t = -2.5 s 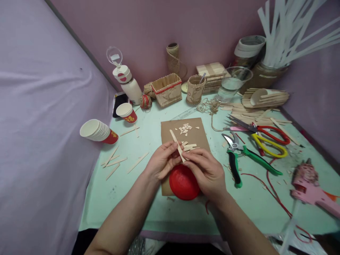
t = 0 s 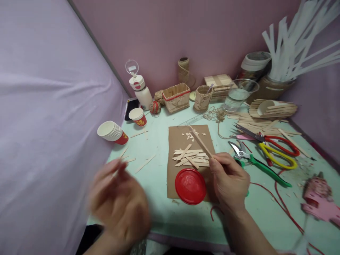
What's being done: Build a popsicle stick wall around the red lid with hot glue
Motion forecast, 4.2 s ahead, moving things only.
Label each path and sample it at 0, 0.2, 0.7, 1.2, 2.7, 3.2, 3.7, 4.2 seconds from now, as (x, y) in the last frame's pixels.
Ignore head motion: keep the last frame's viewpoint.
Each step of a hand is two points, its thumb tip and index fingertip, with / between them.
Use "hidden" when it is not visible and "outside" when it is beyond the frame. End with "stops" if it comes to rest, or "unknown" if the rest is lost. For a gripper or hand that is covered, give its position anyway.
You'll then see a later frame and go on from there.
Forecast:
wooden popsicle stick: (202, 144) (195, 143) (189, 154) (193, 154) (210, 161) (205, 160) (197, 157) (190, 158)
scissors with red and yellow handles: (262, 140) (262, 140) (262, 140) (262, 140) (262, 140) (265, 138) (262, 139) (211, 159)
right hand: (210, 158)/(210, 160) (206, 158)/(206, 163) (200, 166)/(199, 169) (202, 167)/(200, 170) (221, 172)/(215, 168) (287, 152)/(288, 144) (274, 150)/(274, 147) (207, 176)/(210, 166)

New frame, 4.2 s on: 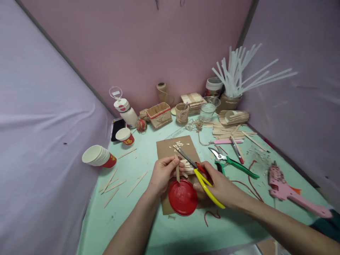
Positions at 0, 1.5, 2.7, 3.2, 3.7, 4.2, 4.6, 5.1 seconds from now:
wooden popsicle stick: (177, 170) (179, 169) (175, 171) (172, 171) (181, 173) (185, 180) hidden hidden
scissors with red and yellow handles: (195, 168) (188, 169) (184, 165) (191, 163) (217, 171) (210, 183) (214, 189) (219, 197)
left hand: (182, 158)/(182, 163) (184, 157)/(183, 165) (178, 161)/(179, 162) (176, 159)/(177, 162) (186, 162)/(186, 164) (189, 171)/(193, 178) (193, 178)/(199, 188) (196, 184)/(204, 193)
right hand: (194, 184)/(196, 174) (187, 183)/(189, 177) (178, 170)/(178, 178) (187, 163)/(188, 179) (208, 179)/(219, 186) (212, 206)/(214, 189) (216, 215)/(219, 196) (222, 223)/(224, 204)

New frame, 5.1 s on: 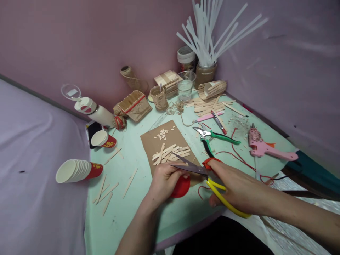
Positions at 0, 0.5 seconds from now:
scissors with red and yellow handles: (206, 174) (230, 197)
left hand: (183, 170)/(191, 177) (215, 182)/(214, 194)
right hand: (211, 197)/(211, 179) (228, 212)/(233, 206)

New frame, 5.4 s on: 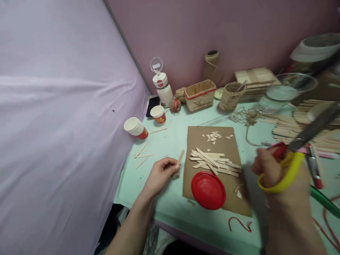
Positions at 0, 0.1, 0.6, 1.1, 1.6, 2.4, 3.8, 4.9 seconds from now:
wooden popsicle stick: (180, 160) (188, 171) (214, 181) (227, 187) (218, 169) (211, 171) (209, 171) (203, 160)
scissors with red and yellow handles: hidden hidden (251, 161) (277, 166) (239, 180) (227, 174) (224, 168) (242, 144)
left hand: (180, 166)/(178, 166) (192, 172)/(187, 171) (213, 188)/(211, 186) (237, 176)/(234, 177) (228, 157)/(224, 158) (217, 158)/(217, 160) (220, 155)/(213, 156) (211, 147)/(207, 150)

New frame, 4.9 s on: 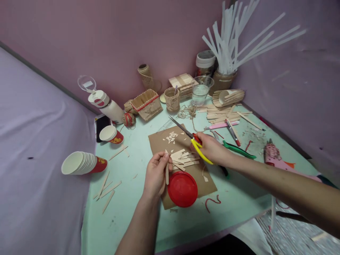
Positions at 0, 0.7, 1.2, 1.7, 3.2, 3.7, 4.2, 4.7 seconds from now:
wooden popsicle stick: (167, 169) (166, 167) (166, 167) (166, 165) (155, 156) (164, 161) (172, 167) (163, 161)
scissors with red and yellow handles: (192, 138) (180, 143) (183, 130) (196, 127) (191, 149) (191, 148) (211, 144) (214, 147)
left hand: (169, 153)/(168, 156) (169, 152)/(169, 155) (168, 152)/(168, 155) (167, 155)/(164, 154) (161, 154)/(156, 148) (182, 167)/(185, 168) (175, 161)/(174, 162) (164, 155)/(162, 152)
right hand: (193, 148)/(196, 146) (187, 150)/(187, 146) (187, 137)/(189, 133) (196, 135)/(202, 135) (184, 158)/(192, 155) (187, 158)/(195, 155) (203, 154)/(212, 152) (219, 155)/(219, 149)

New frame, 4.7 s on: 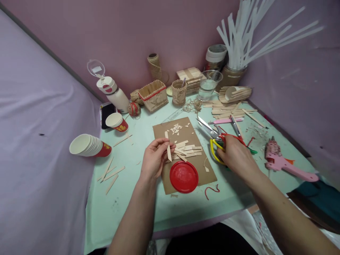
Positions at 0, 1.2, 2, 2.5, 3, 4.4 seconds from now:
wooden popsicle stick: (168, 147) (160, 142) (170, 147) (172, 149) stops
scissors with red and yellow handles: (218, 138) (210, 138) stops
wooden popsicle stick: hidden (180, 140) (172, 143) (174, 147) stops
left hand: (170, 142)/(167, 140) (162, 138)/(160, 136) (169, 139)/(168, 138) (166, 139)/(165, 137) (169, 140)/(166, 137) (175, 143)/(171, 136)
right hand: (221, 147)/(222, 143) (189, 146)/(187, 144) (178, 150)/(179, 150) (180, 152)/(180, 153) (181, 154)/(178, 156) (181, 156)/(173, 144)

